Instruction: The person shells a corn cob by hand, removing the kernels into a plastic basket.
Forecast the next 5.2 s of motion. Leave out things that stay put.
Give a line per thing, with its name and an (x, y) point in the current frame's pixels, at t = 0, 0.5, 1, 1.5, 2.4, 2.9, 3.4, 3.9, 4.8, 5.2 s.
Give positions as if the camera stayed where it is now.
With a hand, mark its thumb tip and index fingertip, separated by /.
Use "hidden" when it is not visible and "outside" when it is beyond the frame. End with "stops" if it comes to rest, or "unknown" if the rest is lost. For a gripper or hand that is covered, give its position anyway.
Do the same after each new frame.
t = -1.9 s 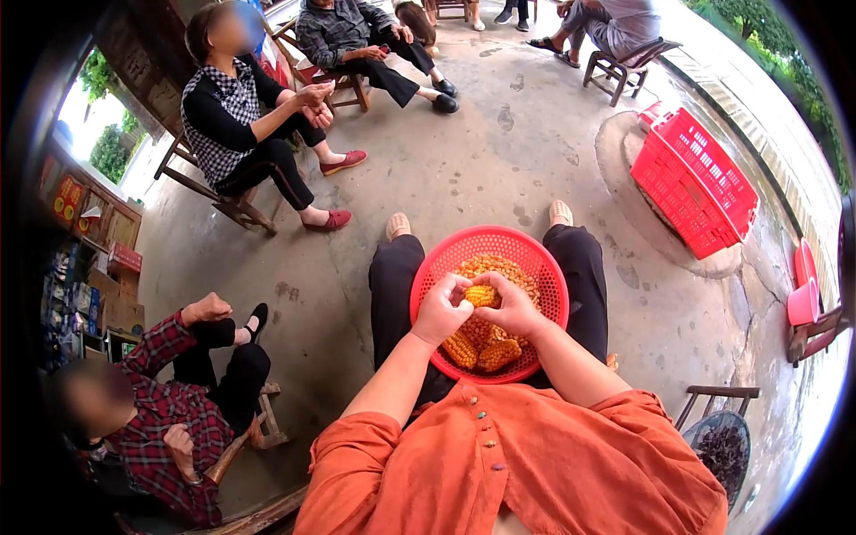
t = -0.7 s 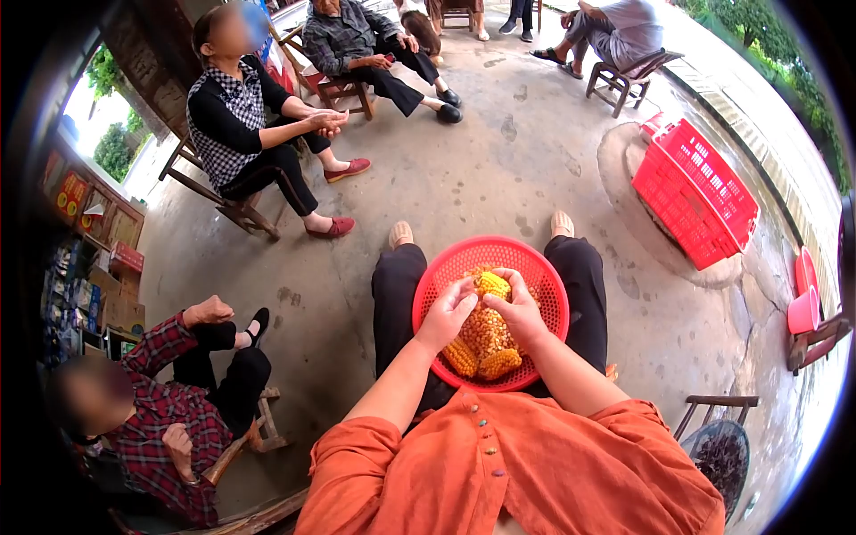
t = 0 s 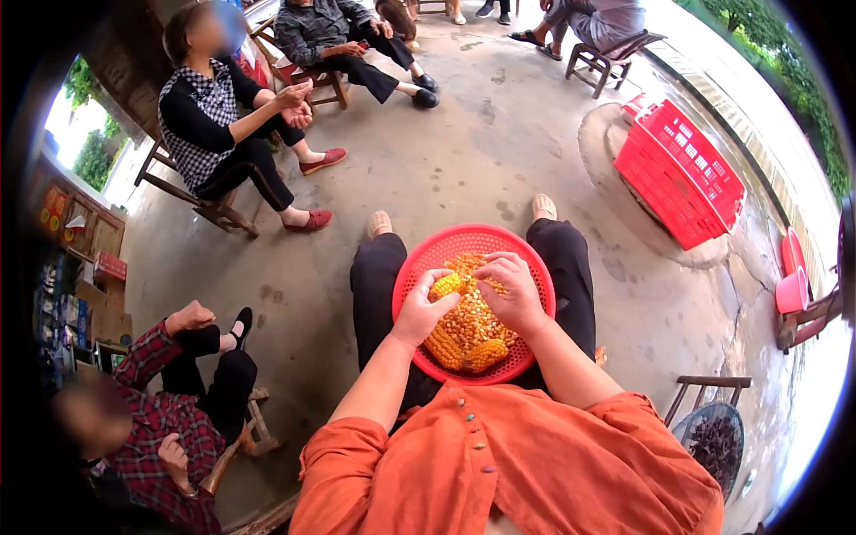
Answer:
left hand: (457, 295)/(452, 274) (462, 306)/(464, 287) (455, 300)/(457, 280) (455, 297)/(454, 282) (461, 299)/(460, 283) (462, 301)/(461, 286) (461, 302)/(460, 286) (463, 301)/(463, 286) (452, 294)/(455, 281) (457, 298)/(460, 285)
right hand: (483, 284)/(482, 276) (479, 301)/(479, 294) (484, 284)/(482, 280) (475, 297)/(477, 290) (480, 294)/(480, 290) (479, 302)/(482, 299) (479, 300)/(480, 297) (483, 287)/(487, 286) (473, 297)/(475, 290) (474, 299)/(480, 296)

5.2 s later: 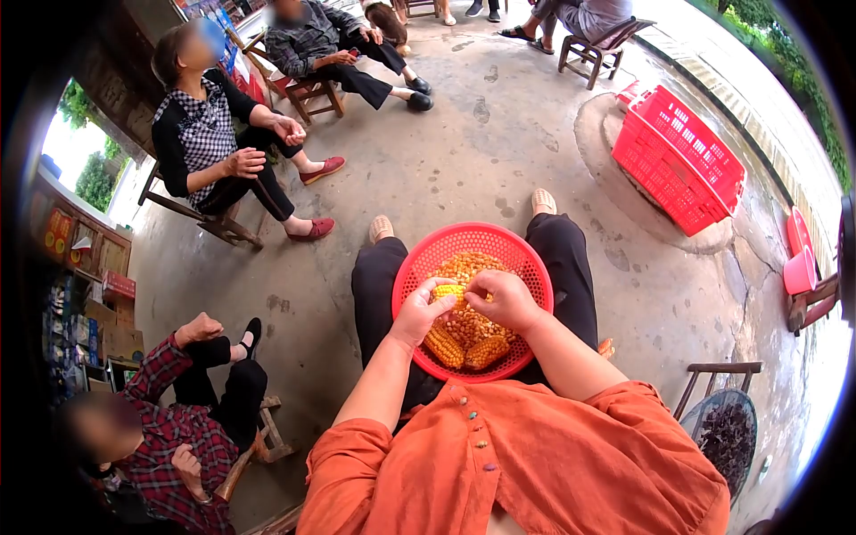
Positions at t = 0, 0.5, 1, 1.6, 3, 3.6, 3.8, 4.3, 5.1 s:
left hand: (454, 296)/(457, 284) (451, 292)/(454, 281) (440, 283)/(447, 279) (446, 288)/(452, 284) (453, 291)/(456, 285) (456, 292)/(458, 287) (457, 292)/(458, 287) (453, 293)/(456, 287) (439, 281)/(447, 279)

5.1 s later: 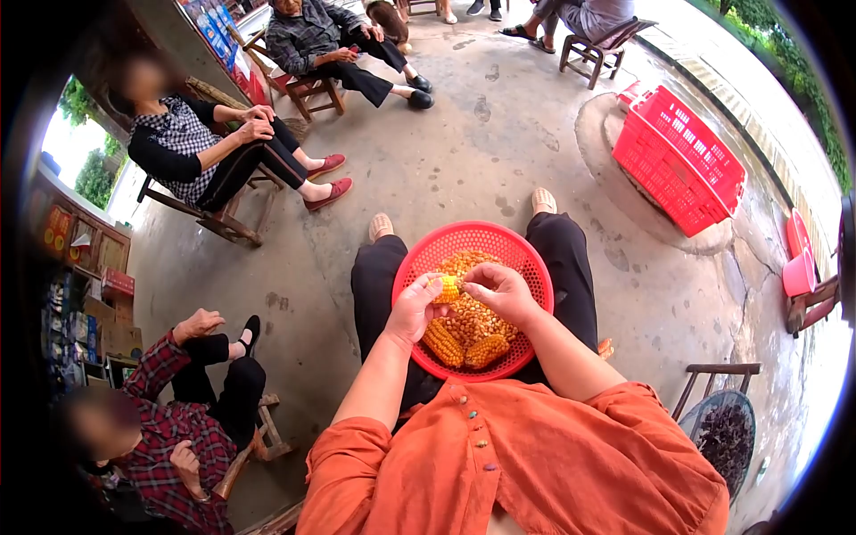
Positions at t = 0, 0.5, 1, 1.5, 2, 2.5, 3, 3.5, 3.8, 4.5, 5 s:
short yellow corn cob: (445, 286) (447, 290) (451, 292) (445, 288) (447, 289) (446, 292) (448, 295) (441, 292) (437, 295) (451, 292) (442, 262)
left hand: (439, 280)/(447, 278) (456, 299)/(455, 280) (459, 298)/(459, 283) (448, 284)/(452, 278) (448, 282)/(453, 283) (452, 289)/(456, 285) (456, 291)/(457, 287) (446, 287)/(451, 283) (440, 290)/(446, 285) (457, 289)/(459, 282) (433, 251)/(445, 251)
right hand: (468, 286)/(467, 281) (469, 294)/(471, 291) (470, 291)/(474, 290) (476, 283)/(470, 280) (470, 288)/(470, 283) (471, 291)/(472, 288) (472, 296)/(473, 292) (467, 296)/(471, 290) (460, 304)/(466, 298) (479, 290)/(476, 286) (471, 256)/(468, 253)

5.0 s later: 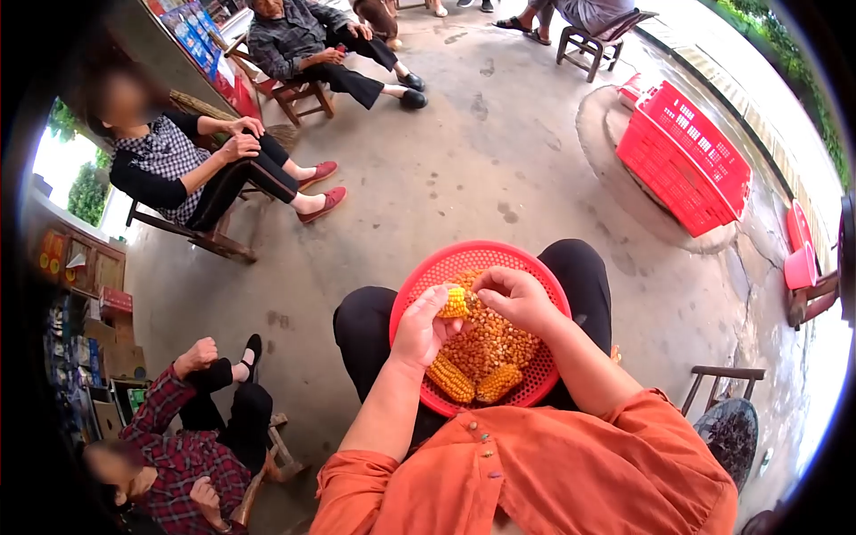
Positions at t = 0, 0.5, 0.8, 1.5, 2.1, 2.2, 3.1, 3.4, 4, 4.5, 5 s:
left hand: (441, 291)/(455, 289) (436, 292)/(451, 291) (446, 292)/(450, 282) (453, 301)/(453, 285) (456, 300)/(456, 283) (458, 300)/(457, 285) (459, 303)/(459, 289) (462, 305)/(461, 291) (458, 301)/(458, 288) (447, 297)/(448, 283) (456, 302)/(456, 287)
right hand: (483, 295)/(479, 291) (467, 303)/(465, 292) (472, 293)/(472, 283) (468, 299)/(472, 290) (472, 296)/(475, 289) (474, 298)/(476, 292) (469, 297)/(474, 293) (471, 298)/(474, 294) (481, 295)/(477, 291) (479, 293)/(479, 288) (475, 302)/(476, 293)

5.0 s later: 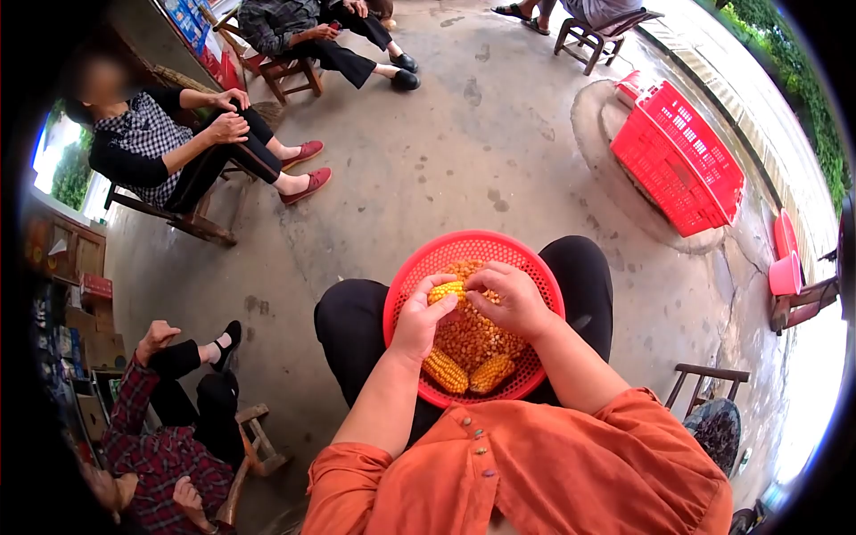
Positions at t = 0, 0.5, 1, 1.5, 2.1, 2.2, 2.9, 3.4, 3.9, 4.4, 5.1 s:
left hand: (452, 295)/(452, 279) (458, 300)/(460, 284) (450, 291)/(450, 275) (454, 296)/(457, 284) (448, 289)/(452, 285) (450, 290)/(453, 286) (455, 292)/(456, 286) (457, 292)/(455, 284) (461, 294)/(458, 285) (465, 296)/(453, 281) (440, 281)/(448, 281)

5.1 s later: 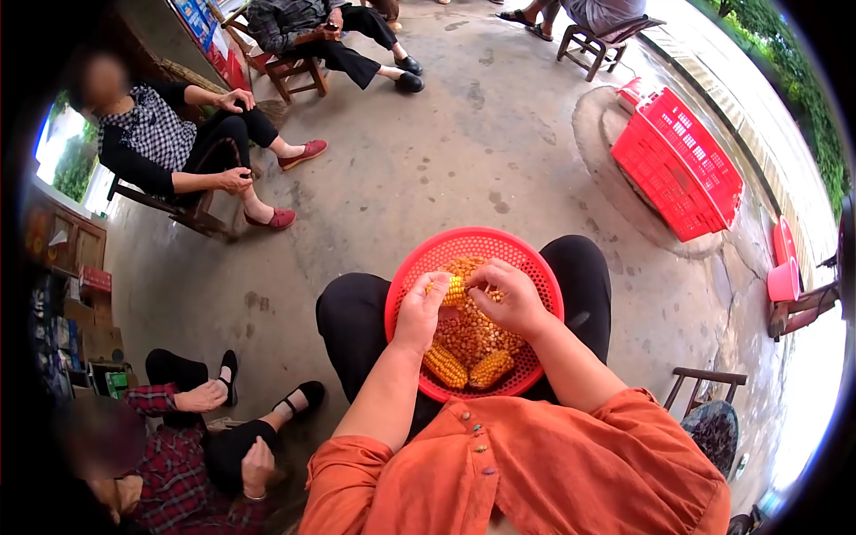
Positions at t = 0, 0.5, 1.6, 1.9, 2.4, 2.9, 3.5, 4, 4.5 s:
short yellow corn cob: (447, 290) (449, 291) (448, 291) (447, 290) (446, 288) (451, 289) (448, 287) (469, 283) (468, 291)
left hand: (442, 276)/(450, 276) (459, 289)/(459, 280) (445, 282)/(453, 279) (443, 282)/(450, 276) (449, 282)/(449, 277) (464, 288)/(452, 281) (427, 270)/(453, 273) (447, 289)/(447, 278) (449, 292)/(449, 286)
right hand: (478, 291)/(477, 284) (476, 296)/(479, 290) (481, 290)/(476, 282) (478, 291)/(475, 281) (481, 290)/(480, 283) (477, 294)/(479, 287) (455, 305)/(454, 272) (478, 302)/(467, 270) (479, 302)/(464, 285)

